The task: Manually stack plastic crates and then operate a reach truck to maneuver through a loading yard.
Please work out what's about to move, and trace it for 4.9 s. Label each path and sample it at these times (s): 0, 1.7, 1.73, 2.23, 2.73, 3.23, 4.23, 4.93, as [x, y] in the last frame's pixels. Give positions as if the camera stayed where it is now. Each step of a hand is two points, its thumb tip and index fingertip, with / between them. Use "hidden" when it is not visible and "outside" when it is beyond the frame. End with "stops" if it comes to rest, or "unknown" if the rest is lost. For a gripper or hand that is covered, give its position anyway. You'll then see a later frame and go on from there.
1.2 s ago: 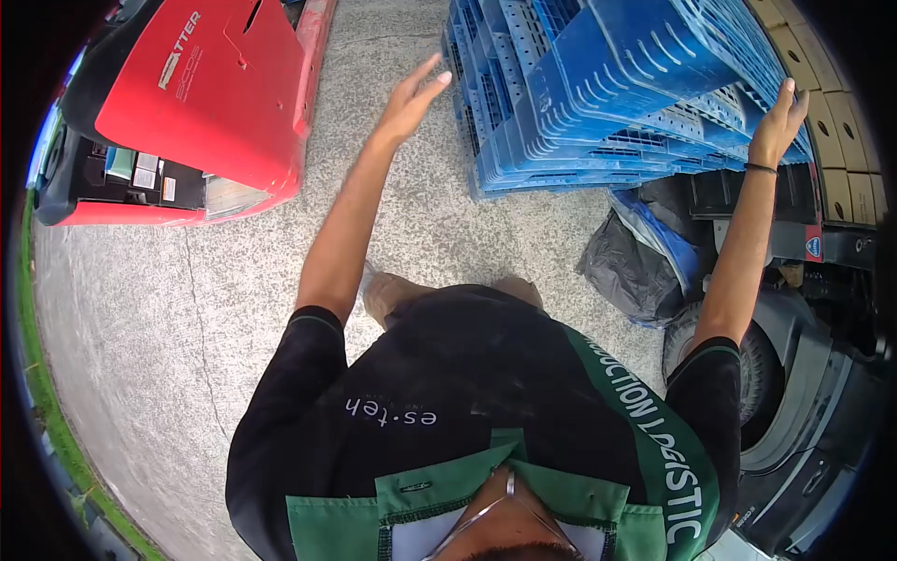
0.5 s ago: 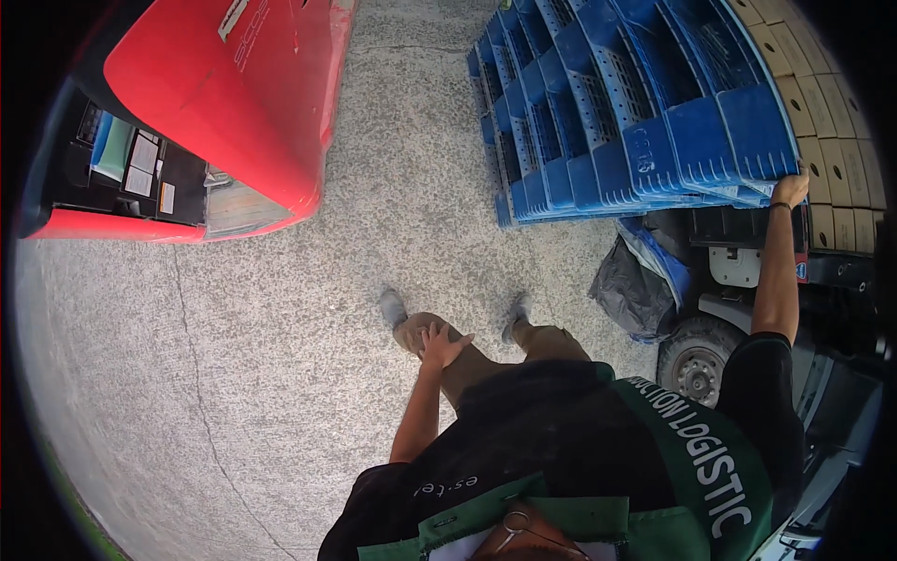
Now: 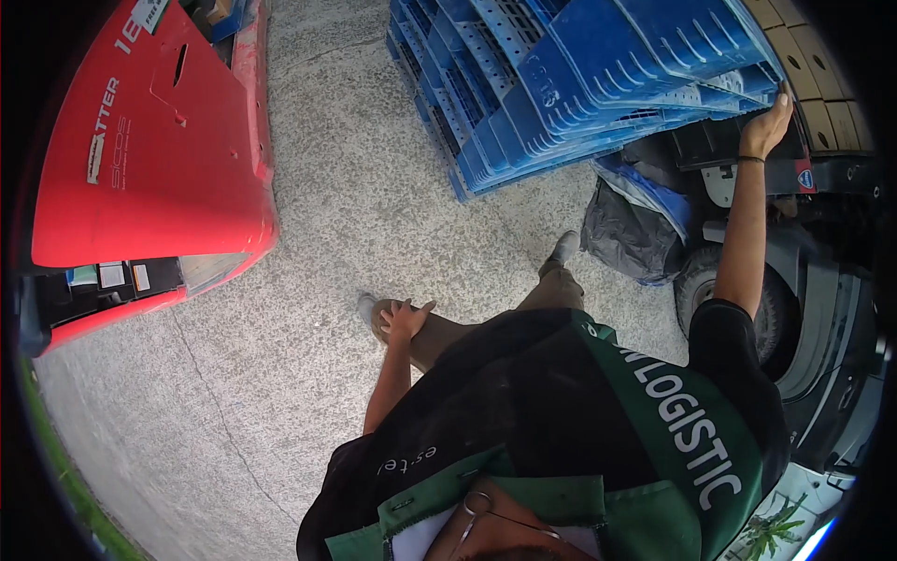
stack of blue plastic pallets: [575, 84] [543, 56] [548, 56] [534, 39] [512, 47] [516, 70] [544, 67] [566, 100]
left hand: [435, 304]/[408, 299] [491, 157]/[499, 183] [489, 155]/[497, 181] [448, 120]/[458, 141] [422, 119]/[432, 136] [446, 195]/[454, 205] [416, 220]/[422, 186] [368, 210]/[369, 173]

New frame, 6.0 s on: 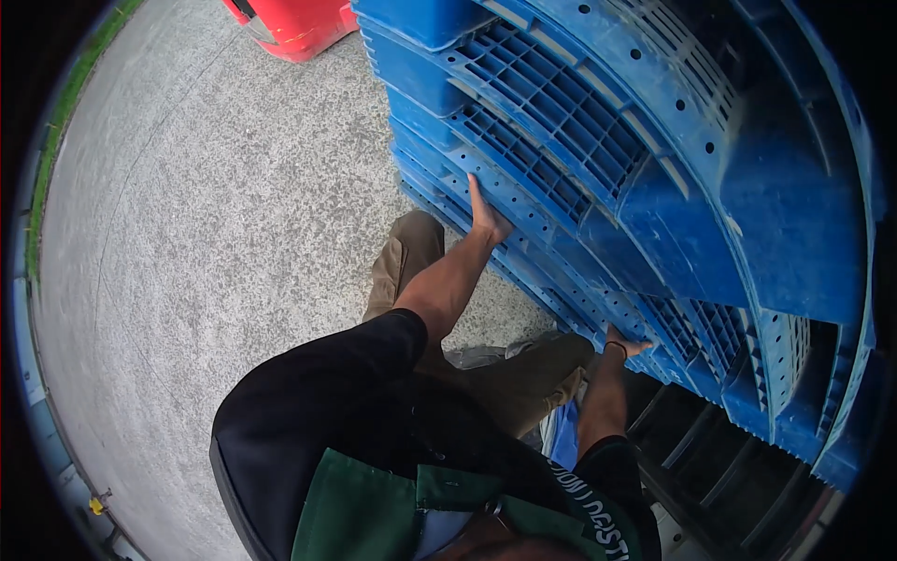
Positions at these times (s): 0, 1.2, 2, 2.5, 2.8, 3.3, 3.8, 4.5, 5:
stack of blue plastic pallets: [631, 210] [634, 190] [691, 149] stops
red reach truck: [294, 25] [294, 25] [294, 25] [294, 25] [294, 25] [294, 25] [294, 25] outside outside
left hand: [461, 175]/[505, 171] [450, 143]/[494, 146] [460, 317]/[443, 302] [347, 278]/[346, 284] [290, 129]/[290, 139] outside outside/[301, 2] outside [238, 13]/[226, 24]
right hand: [654, 341]/[638, 323] [656, 309]/[639, 293] [536, 355]/[537, 363] [467, 252]/[476, 250] [542, 223]/[535, 231] outside outside/[494, 17] outside outside

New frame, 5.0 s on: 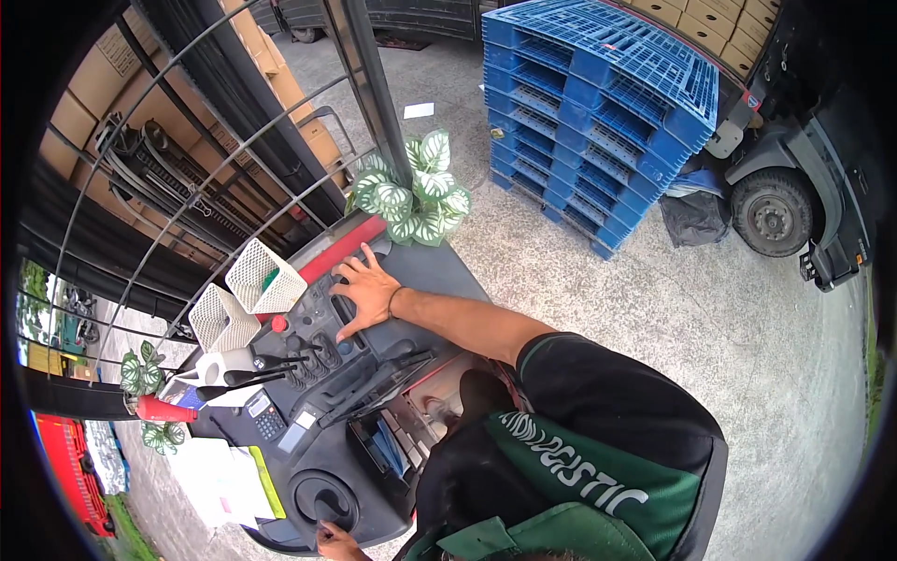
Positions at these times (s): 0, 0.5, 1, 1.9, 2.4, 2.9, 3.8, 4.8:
red reach truck: [343, 379] [385, 434] [449, 542] outside [543, 504] [543, 486] [575, 503] [565, 481]
black steering wheel with knob: [324, 502] [348, 530] outside outside outside outside outside outside
left hand: [323, 501]/[328, 515] [305, 480]/[309, 494] [388, 543]/[390, 555] outside outside outside outside outside
right hand: [356, 330]/[349, 282] [371, 396]/[362, 344] [438, 483]/[424, 436] [523, 531]/[512, 492] [537, 478]/[542, 431] [546, 467]/[550, 424] [582, 483]/[581, 436] [578, 476]/[572, 426]

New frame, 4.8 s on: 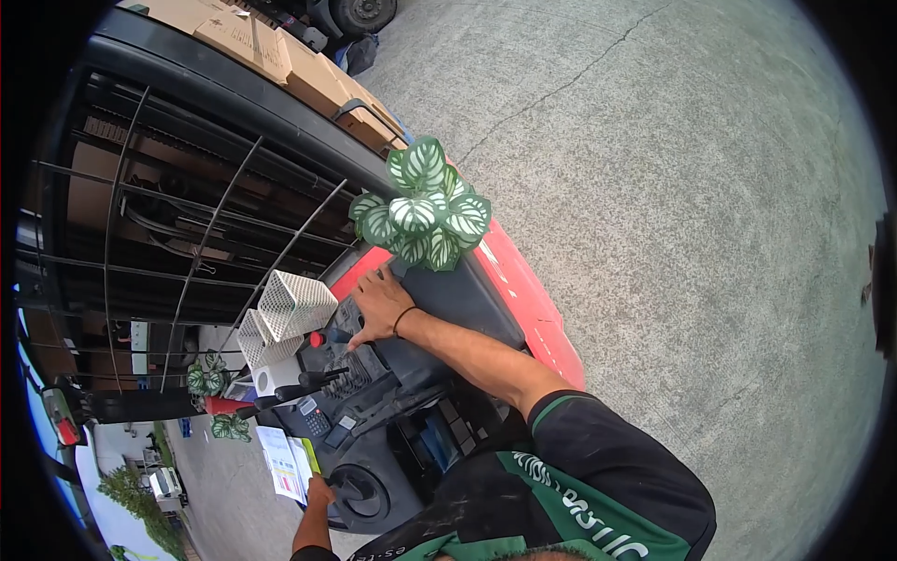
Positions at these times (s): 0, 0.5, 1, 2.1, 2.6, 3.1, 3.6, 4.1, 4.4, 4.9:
red reach truck: [385, 386] [390, 397] [391, 408] [369, 412] [353, 429] [357, 426] [368, 428] [359, 438] [366, 449] [375, 433]
black steering wheel with knob: [356, 492] [356, 496] [356, 504] [354, 514] stops
left hand: [333, 501]/[316, 487] [361, 521]/[341, 515] [374, 504]/[362, 500] [218, 452]/[218, 434] [236, 482]/[228, 468] [241, 476]/[230, 462] [246, 476]/[233, 461] [245, 481]/[234, 467] [244, 481]/[235, 466] [236, 450]/[224, 436]
right hand: [339, 359]/[346, 304] [356, 364]/[358, 307] [357, 390]/[354, 329] [331, 360]/[331, 321] [336, 377]/[332, 342] [340, 369]/[333, 334] [337, 369]/[325, 337] [332, 392]/[305, 372] [309, 452]/[277, 433] [285, 405]/[267, 381]

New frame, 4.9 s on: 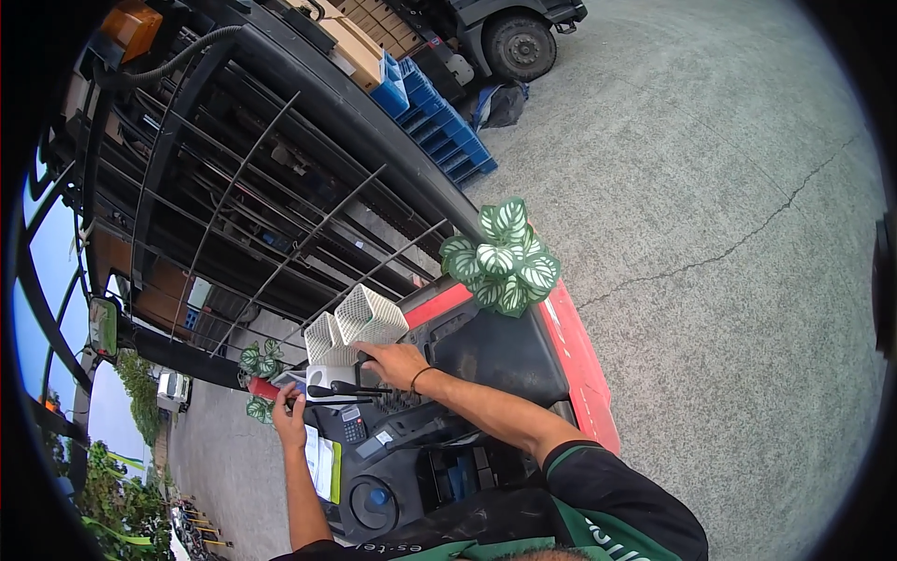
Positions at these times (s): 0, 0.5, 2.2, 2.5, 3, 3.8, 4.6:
red reach truck: [428, 414] [427, 396] [376, 422] [401, 407] [424, 407] [438, 401] [405, 408]
black steering wheel with knob: [373, 503] [373, 503] [346, 506] [355, 505] [364, 501] [382, 497] [352, 497]
left hand: [301, 395]/[293, 383] [325, 376]/[285, 362] [346, 521]/[333, 517] [343, 520]/[326, 516] [350, 510]/[330, 504] [389, 514]/[376, 523] [365, 499]/[351, 496]
right hand: [365, 366]/[356, 344] [367, 350]/[373, 338] [328, 378]/[343, 370] [339, 363]/[356, 354] [366, 371]/[386, 346] [424, 362]/[437, 321] [394, 367]/[407, 327]

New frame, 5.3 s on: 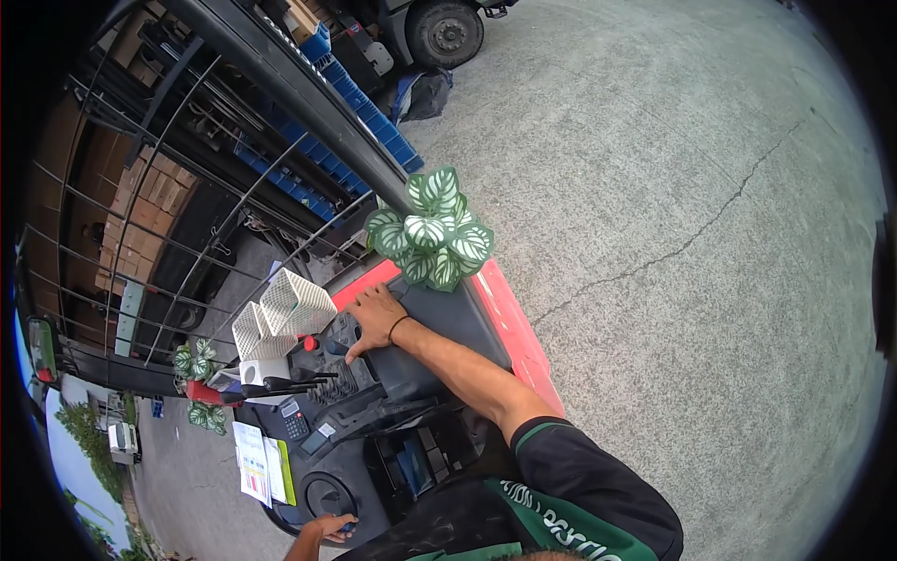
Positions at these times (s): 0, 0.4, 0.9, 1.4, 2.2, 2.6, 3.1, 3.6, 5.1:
red reach truck: [371, 400] [357, 391] [299, 403] [272, 390] [289, 390] [289, 389] [291, 397] [255, 401] [290, 395]
black steering wheel with knob: [328, 501] [319, 500] [278, 495] [261, 485] [270, 490] [272, 490] [276, 494] [240, 489] [264, 493]
left hand: [351, 531]/[348, 542] [341, 499]/[347, 515] [295, 507]/[289, 510] [259, 511]/[256, 515] [254, 473]/[251, 476] [257, 499]/[256, 503] [268, 510]/[264, 515] [182, 397]/[190, 386] [255, 471]/[253, 484]
right hand: [341, 367]/[343, 314] [340, 365]/[335, 311] [294, 375]/[293, 329] [261, 375]/[263, 330] [272, 360]/[279, 319] [277, 358]/[276, 321] [275, 366]/[277, 327] [251, 360]/[257, 338] [270, 368]/[279, 324]

